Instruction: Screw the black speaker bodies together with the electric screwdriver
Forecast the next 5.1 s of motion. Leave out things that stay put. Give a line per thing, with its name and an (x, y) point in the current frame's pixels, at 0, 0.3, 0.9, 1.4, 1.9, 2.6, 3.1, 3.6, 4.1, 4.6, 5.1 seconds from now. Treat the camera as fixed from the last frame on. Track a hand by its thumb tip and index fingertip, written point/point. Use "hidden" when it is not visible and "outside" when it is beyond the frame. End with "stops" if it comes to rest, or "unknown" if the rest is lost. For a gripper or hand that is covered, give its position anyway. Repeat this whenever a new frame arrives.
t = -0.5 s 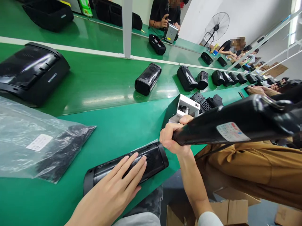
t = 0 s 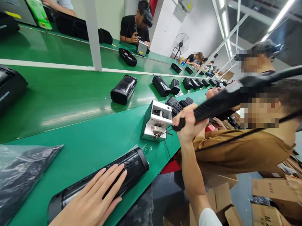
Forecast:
black electric screwdriver: hidden (196, 101) (178, 109) (164, 121) (173, 135) (207, 105) (207, 115) hidden (79, 125) (158, 112) (208, 104)
black speaker body: (101, 185) (100, 186) (105, 183) (106, 183) (109, 182) (101, 184) (104, 184) (108, 184) (106, 186) (105, 184) (103, 183)
left hand: (119, 199)/(128, 173) (118, 201)/(127, 176) (122, 197)/(130, 175) (124, 197)/(130, 175) (116, 199)/(129, 180) (115, 195)/(128, 179) (116, 195)/(129, 179) (126, 196)/(133, 177) (125, 197)/(132, 180) unknown

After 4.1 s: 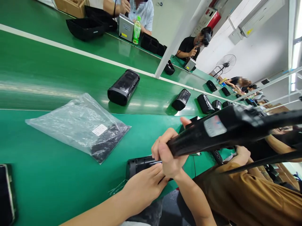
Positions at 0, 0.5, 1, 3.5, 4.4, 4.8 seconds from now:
black electric screwdriver: (208, 132) (253, 141) (297, 151) outside outside outside
black speaker body: (149, 169) (151, 168) (153, 166) (150, 161) (149, 164) (150, 164)

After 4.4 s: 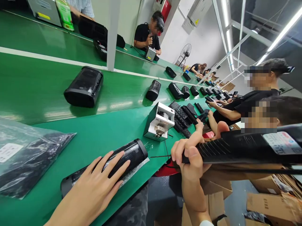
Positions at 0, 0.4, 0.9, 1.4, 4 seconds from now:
black electric screwdriver: (245, 147) (232, 143) (215, 145) (202, 145) hidden
left hand: (117, 176)/(131, 160) (117, 177)/(132, 160) (124, 183)/(131, 163) (124, 185)/(132, 162) (113, 172)/(129, 158)
right hand: (190, 144)/(188, 155) (181, 144)/(181, 154) unknown

